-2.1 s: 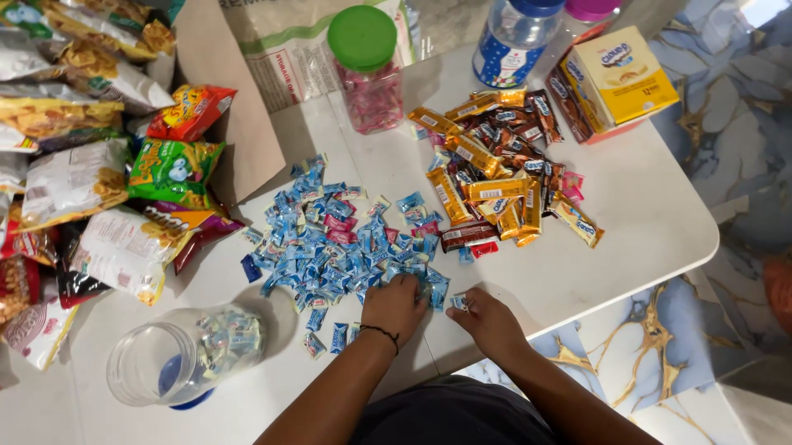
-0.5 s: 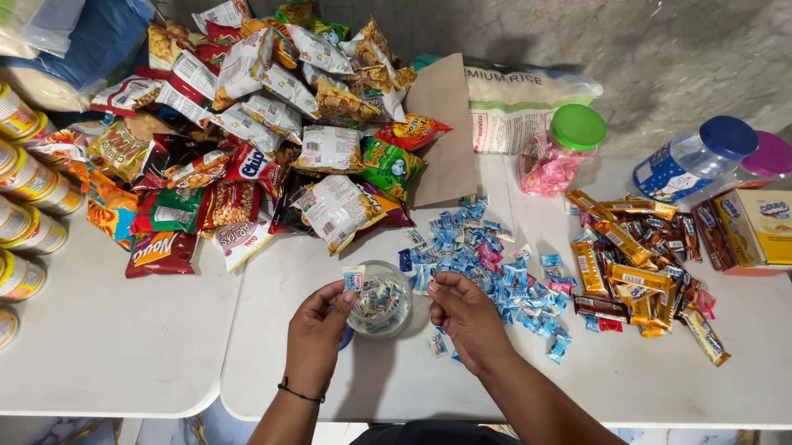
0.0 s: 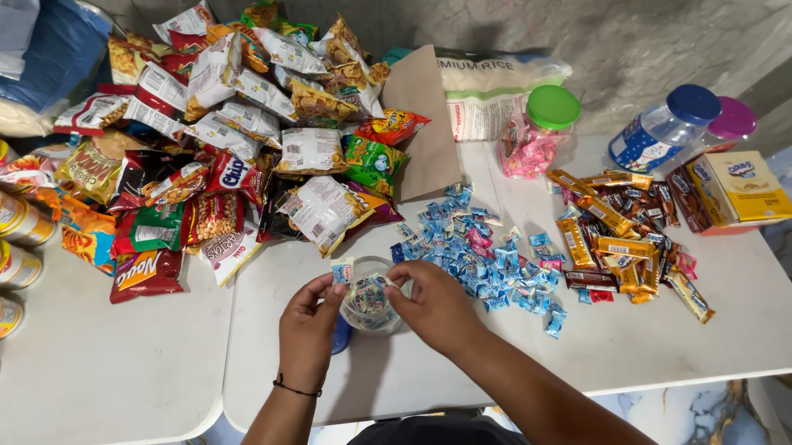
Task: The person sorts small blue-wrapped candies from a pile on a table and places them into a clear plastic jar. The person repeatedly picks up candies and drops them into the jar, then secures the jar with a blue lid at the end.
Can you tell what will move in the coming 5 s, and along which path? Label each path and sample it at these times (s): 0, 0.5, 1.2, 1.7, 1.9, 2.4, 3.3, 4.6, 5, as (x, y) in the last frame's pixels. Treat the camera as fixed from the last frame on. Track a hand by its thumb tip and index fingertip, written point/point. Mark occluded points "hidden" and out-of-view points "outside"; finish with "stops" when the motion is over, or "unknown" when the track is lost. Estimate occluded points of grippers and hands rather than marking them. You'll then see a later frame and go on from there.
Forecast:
small blue and white wrapped candy: (343, 271) (342, 273) (368, 284) hidden hidden hidden hidden hidden hidden
small blue and white wrapped candy: hidden hidden hidden hidden hidden hidden (534, 229) (339, 265) (334, 265)
small blue and white wrapped candy: hidden hidden hidden hidden hidden hidden (552, 246) (406, 255) (379, 265)
left hand: (340, 287)/(339, 276) (339, 290)/(338, 279) (368, 298)/(361, 281) (393, 294)/(393, 276) (437, 282)/(443, 265) (537, 235)/(535, 231) (534, 235)/(524, 232) (337, 281)/(338, 276) (331, 282)/(333, 277)
right hand: (386, 294)/(392, 280) (392, 298)/(392, 289) (438, 294)/(433, 293) (462, 294)/(456, 292) (498, 292)/(492, 290) (566, 251)/(562, 248) (558, 252)/(559, 253) (422, 263)/(421, 260) (387, 275)/(391, 270)

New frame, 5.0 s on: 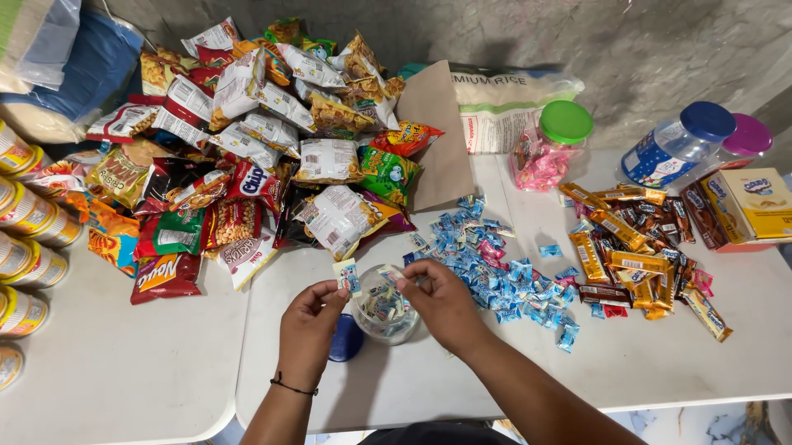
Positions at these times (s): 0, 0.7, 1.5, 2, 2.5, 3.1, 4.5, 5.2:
small blue and white wrapped candy: (346, 274) (343, 278) (376, 281) hidden hidden hidden hidden hidden
small blue and white wrapped candy: (450, 344) (450, 344) (450, 344) (450, 344) (454, 337) (459, 342) (360, 267) (360, 272)
small blue and white wrapped candy: (489, 356) (489, 356) (489, 356) (489, 356) (489, 345) (503, 343) (403, 262) (400, 267)
left hand: (344, 291)/(345, 286) (341, 294)/(342, 288) (375, 297)/(371, 289) (441, 347)/(443, 337) (466, 346)/(447, 324) (461, 349)/(459, 340) (356, 278)/(354, 263) (356, 284)/(353, 275)
right hand: (399, 285)/(403, 281) (423, 276)/(416, 276) (476, 284)/(469, 287) (512, 291)/(503, 292) (487, 349)/(501, 328) (501, 345)/(509, 338) (414, 256)/(412, 253) (402, 268)/(407, 262)

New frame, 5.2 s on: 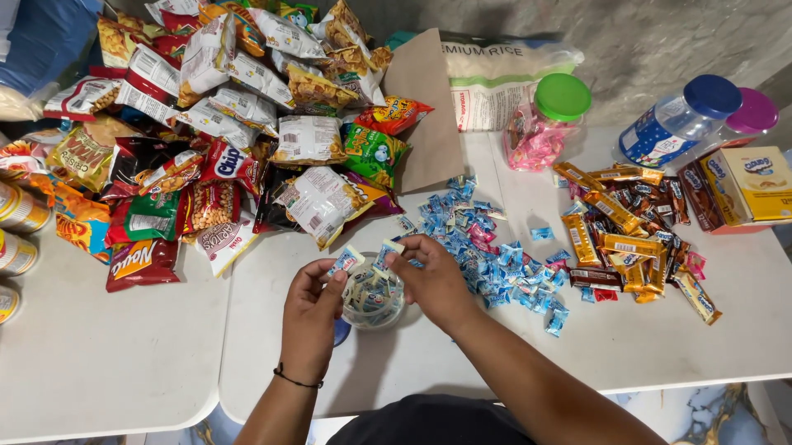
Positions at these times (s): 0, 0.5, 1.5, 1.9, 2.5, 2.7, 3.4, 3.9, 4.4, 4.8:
small blue and white wrapped candy: (345, 262) (324, 260) hidden hidden hidden hidden hidden hidden hidden hidden
small blue and white wrapped candy: hidden hidden hidden hidden hidden hidden hidden (499, 213) (523, 219) (519, 229)
left hand: (341, 275)/(338, 265) (320, 272)/(317, 264) (372, 289)/(364, 277) (400, 309)/(409, 297) (484, 249)/(486, 243) (475, 227)/(474, 219) (468, 229)/(458, 217) (478, 223)/(464, 214) (497, 227)/(482, 217) (484, 235)/(483, 219)
right hand: (389, 258)/(394, 252) (372, 296)/(374, 282) (435, 249)/(428, 255) (448, 254)/(441, 259) (525, 244)/(518, 245) (520, 232)/(516, 232) (506, 235)/(500, 229) (501, 228)/(504, 221) (512, 222)/(523, 205) (521, 232)/(518, 223)

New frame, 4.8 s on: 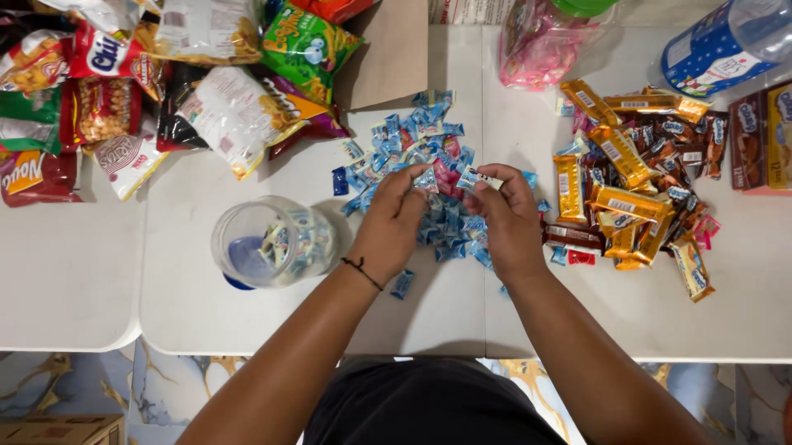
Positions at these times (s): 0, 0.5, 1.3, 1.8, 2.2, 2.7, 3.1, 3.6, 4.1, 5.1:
small blue and white wrapped candy: (426, 179) (291, 200) (220, 213) (179, 216) (181, 218) (209, 219) hidden hidden hidden hidden
small blue and white wrapped candy: (478, 182) (404, 206) (337, 206) hidden hidden hidden hidden hidden hidden hidden
left hand: (421, 191)/(426, 166) (295, 218)/(292, 199) (212, 229)/(221, 206) (175, 232)/(178, 215) (178, 233)/(181, 217) (206, 237)/(207, 217) (229, 255)/(226, 227) (336, 282)/(344, 257) (499, 252)/(508, 230) (504, 228)/(500, 218)
right hand: (479, 186)/(480, 172) (411, 215)/(416, 199) (340, 214)/(350, 202) (205, 256)/(208, 236) (230, 239)/(242, 228) (372, 210)/(362, 216) (381, 219)/(371, 225) (454, 241)/(444, 244) (532, 261)/(540, 252) (543, 235)/(543, 230)

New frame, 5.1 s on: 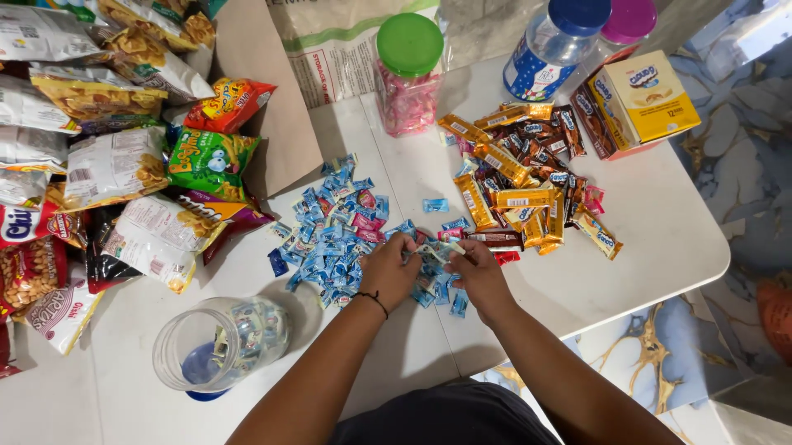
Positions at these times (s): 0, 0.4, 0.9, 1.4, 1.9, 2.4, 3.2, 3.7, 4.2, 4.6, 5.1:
small blue and white wrapped candy: (422, 248) (373, 245) (189, 305) (143, 346) (145, 339) (141, 341) hidden hidden hidden hidden hidden
small blue and white wrapped candy: (447, 248) (391, 250) (256, 293) (207, 318) hidden hidden hidden hidden hidden hidden hidden
small blue and white wrapped candy: hidden hidden hidden hidden hidden hidden hidden hidden hidden (425, 278) (418, 238)
left hand: (417, 259)/(412, 251) (382, 262)/(377, 240) (196, 324)/(191, 296) (151, 365)/(151, 343) (146, 357)/(145, 332) (147, 361)/(145, 338) (156, 383)/(157, 364) (359, 311)/(367, 300) (401, 276)/(399, 258) (406, 281)/(401, 258) (404, 255)/(389, 247)
right hand: (453, 253)/(454, 248) (402, 247)/(399, 240) (264, 288)/(268, 287) (207, 321)/(214, 309) (187, 360)/(182, 335) (235, 325)/(229, 311) (263, 320)/(256, 310) (417, 274)/(411, 269) (431, 280)/(426, 274) (426, 288)/(428, 273) (421, 246)/(421, 240)

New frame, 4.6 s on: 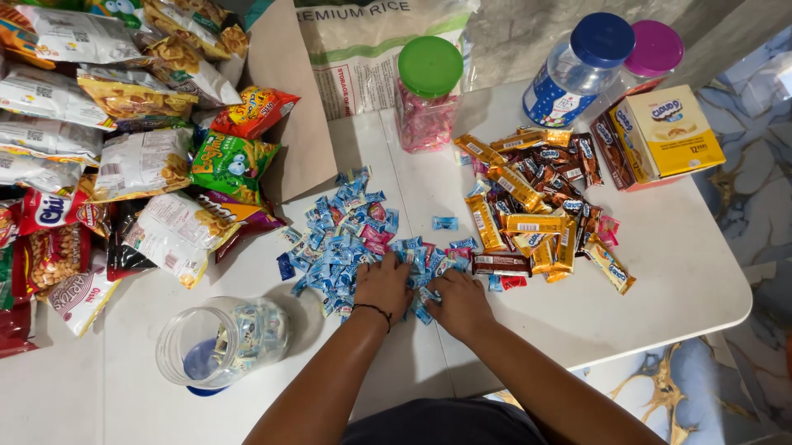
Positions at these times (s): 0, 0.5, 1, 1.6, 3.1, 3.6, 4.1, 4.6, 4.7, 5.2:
small blue and white wrapped candy: hidden (400, 262) (261, 286) (139, 326) (139, 337) hidden hidden hidden hidden hidden
small blue and white wrapped candy: (428, 294) (423, 254) (321, 265) (226, 297) hidden hidden hidden hidden hidden hidden
left hand: (409, 295)/(406, 272) (408, 271)/(394, 261) (258, 304)/(260, 272) (141, 346)/(141, 323) (136, 362)/(135, 340) (153, 369)/(154, 349) (300, 357)/(318, 347) (358, 285)/(363, 271) (365, 282)/(363, 261) (372, 282)/(364, 262)
right hand: (428, 305)/(431, 290) (426, 262)/(427, 257) (337, 276)/(330, 262) (238, 305)/(240, 291) (284, 289)/(274, 296) (296, 288)/(290, 295) (409, 281)/(398, 281) (449, 275)/(448, 254) (447, 273)/(446, 254) (444, 279)/(445, 266)

